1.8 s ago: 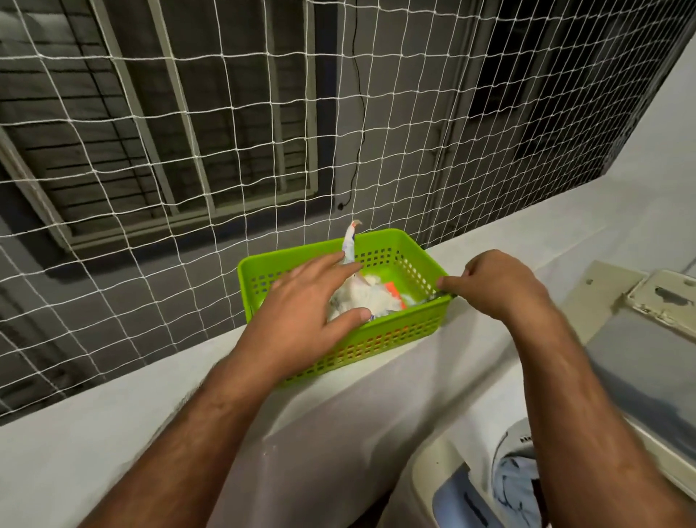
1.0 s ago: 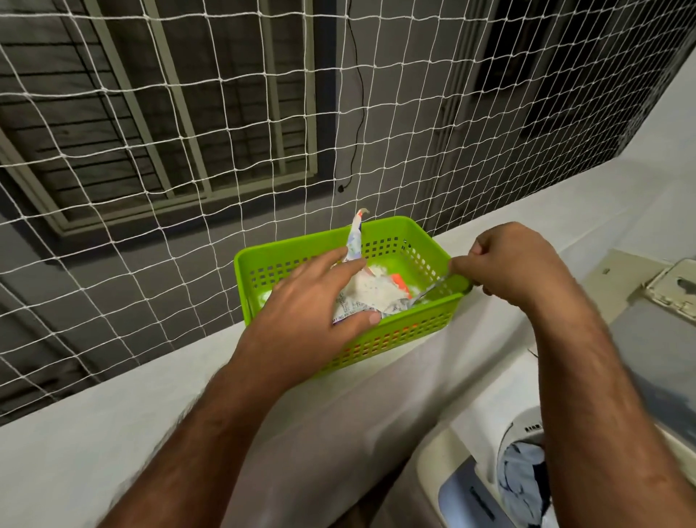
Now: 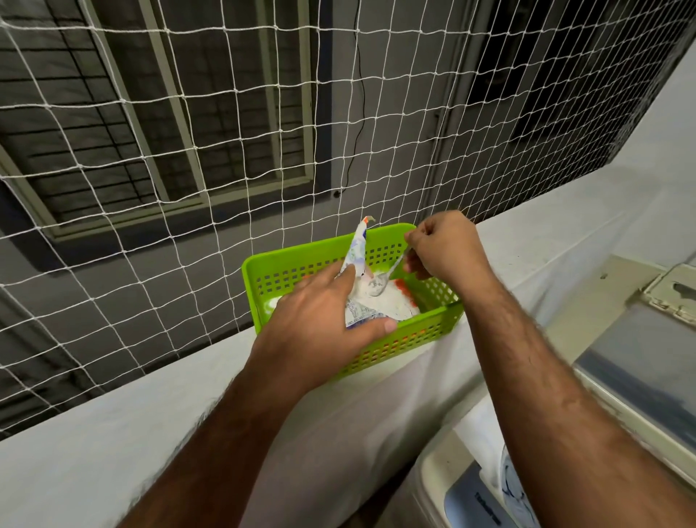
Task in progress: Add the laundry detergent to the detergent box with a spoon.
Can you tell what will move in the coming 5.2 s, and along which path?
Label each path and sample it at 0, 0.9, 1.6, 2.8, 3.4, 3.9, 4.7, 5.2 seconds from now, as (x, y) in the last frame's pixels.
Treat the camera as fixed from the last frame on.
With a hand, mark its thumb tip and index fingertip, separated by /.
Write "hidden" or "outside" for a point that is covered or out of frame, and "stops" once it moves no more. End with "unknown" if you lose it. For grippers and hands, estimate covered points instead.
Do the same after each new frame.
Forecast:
metal spoon: (388, 274) (384, 279) (539, 267) outside outside (641, 366) (411, 286) (396, 294)
left hand: (400, 320)/(364, 264) (396, 321)/(366, 255) (534, 317)/(497, 245) (634, 518)/(628, 466) (627, 512)/(625, 457) (610, 424)/(603, 348) (399, 333)/(387, 236) (401, 335)/(386, 242)
right hand: (409, 231)/(410, 256) (410, 247)/(411, 256) (600, 252)/(595, 262) outside outside outside (436, 248)/(432, 263) (413, 261)/(409, 271)

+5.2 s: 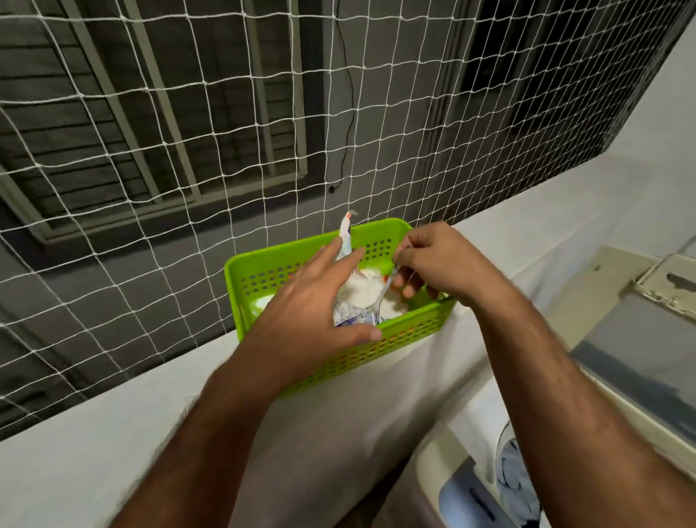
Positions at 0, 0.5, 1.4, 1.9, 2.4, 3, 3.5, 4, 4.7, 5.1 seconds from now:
metal spoon: (384, 291) (373, 279) (512, 262) outside outside (681, 473) (695, 413) (529, 264) (387, 286) (369, 288)
left hand: (386, 334)/(370, 238) (386, 334)/(370, 238) (505, 316)/(476, 225) (678, 410)/(649, 339) (669, 494)/(638, 450) (640, 507)/(611, 441) (651, 447)/(624, 380) (531, 314)/(509, 269) (380, 338)/(351, 243) (381, 335)/(355, 244)
right hand: (400, 257)/(396, 267) (377, 264)/(374, 271) (572, 248)/(570, 249) outside outside outside/(694, 481) outside (591, 262)/(587, 258) (404, 253)/(402, 268) (379, 266)/(375, 276)

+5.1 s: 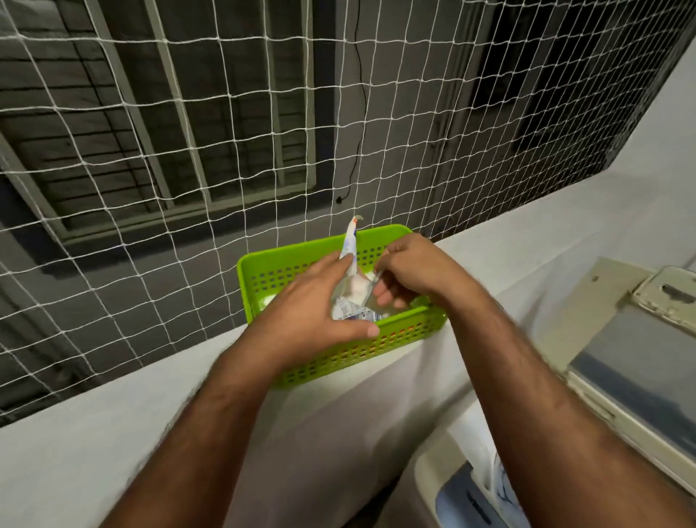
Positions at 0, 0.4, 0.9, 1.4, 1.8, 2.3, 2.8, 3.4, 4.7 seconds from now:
metal spoon: (371, 287) (372, 287) (450, 255) (665, 343) outside (676, 476) outside (553, 291) (390, 281)
left hand: (380, 328)/(359, 245) (381, 330)/(357, 244) (431, 305)/(394, 224) (640, 373)/(613, 302) (666, 480)/(641, 442) (643, 505)/(609, 446) (653, 489)/(624, 430) (567, 357)/(535, 288) (392, 333)/(358, 233)
right hand: (381, 267)/(377, 276) (390, 253)/(387, 261) (495, 235)/(490, 239) outside outside outside/(688, 486) outside (617, 303)/(611, 298) (397, 239)/(394, 254)

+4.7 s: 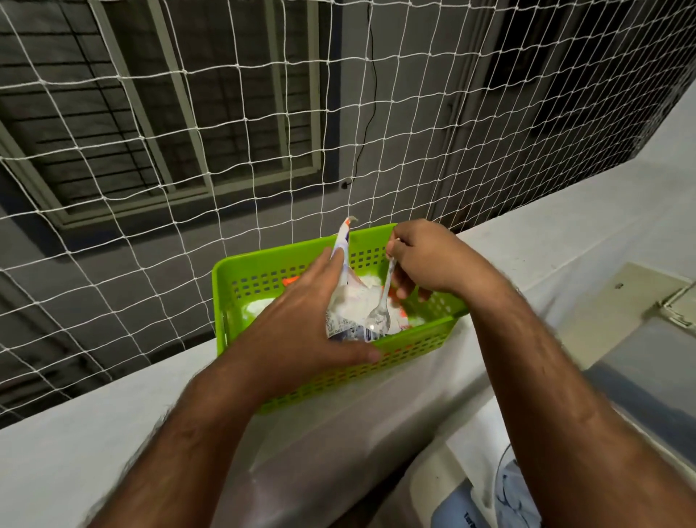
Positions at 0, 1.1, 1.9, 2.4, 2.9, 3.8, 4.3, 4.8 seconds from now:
metal spoon: (386, 290) (391, 273) (360, 289) (400, 263) (555, 279) outside (692, 517) outside
left hand: (383, 359)/(349, 238) (385, 360)/(353, 238) (382, 355)/(354, 241) (389, 362)/(354, 237) (563, 353)/(523, 237) outside/(657, 491) outside/(627, 474) outside/(628, 475)
right hand: (395, 242)/(392, 258) (429, 233)/(416, 237) (375, 264)/(369, 275) (440, 232)/(431, 234) (635, 265)/(624, 268) outside outside outside

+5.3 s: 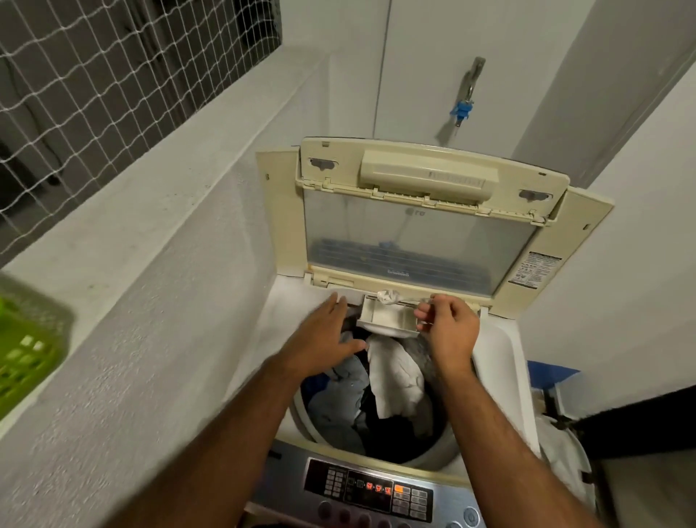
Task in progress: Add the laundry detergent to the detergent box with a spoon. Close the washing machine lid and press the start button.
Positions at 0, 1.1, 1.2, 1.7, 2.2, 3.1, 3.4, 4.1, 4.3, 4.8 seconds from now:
metal spoon: (405, 299) outside outside outside (18, 310) stops
left hand: (366, 339)/(344, 291) outside outside outside outside (337, 332)/(309, 274) (380, 339)/(353, 301) (360, 311)/(361, 320) (360, 316)/(363, 321) (338, 284)/(361, 308)
right hand: (439, 300)/(427, 301) outside outside outside outside (369, 307)/(395, 276) (417, 342)/(432, 325) (409, 323)/(404, 337) (415, 332)/(409, 333) (451, 305)/(418, 317)

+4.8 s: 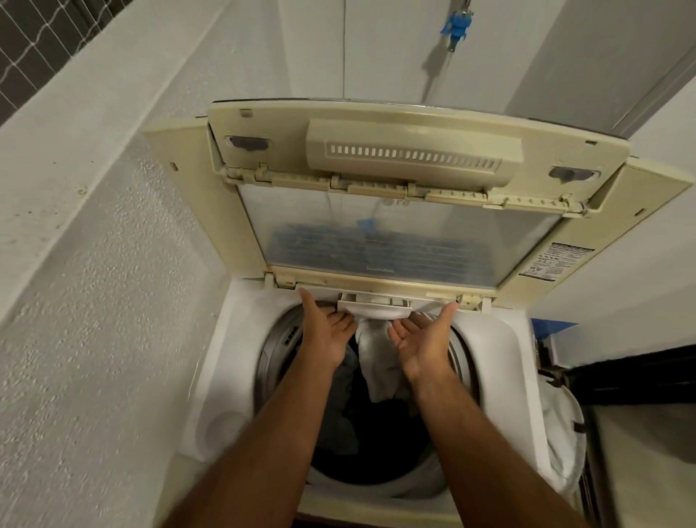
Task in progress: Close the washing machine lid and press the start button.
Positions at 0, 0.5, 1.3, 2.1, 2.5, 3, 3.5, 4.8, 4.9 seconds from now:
folding washing machine lid with window: (396, 207) (396, 207) (396, 207) (396, 207) (396, 207) (389, 215) (389, 267) (373, 337) (376, 338)
left hand: (306, 287)/(340, 306) (302, 285)/(348, 299) (312, 280)/(347, 295) (356, 274)/(349, 252) (369, 80)/(353, 45) (355, 149)/(332, 134) (336, 309)/(323, 281) (312, 520)/(312, 500) outside/(315, 493)
right hand: (447, 303)/(407, 312) (457, 303)/(400, 306) (458, 306)/(403, 308) (415, 284)/(424, 267) (459, 63)/(500, 29) (431, 145)/(462, 160) (414, 317)/(457, 309) (391, 518)/(391, 502) (394, 520)/(391, 509)

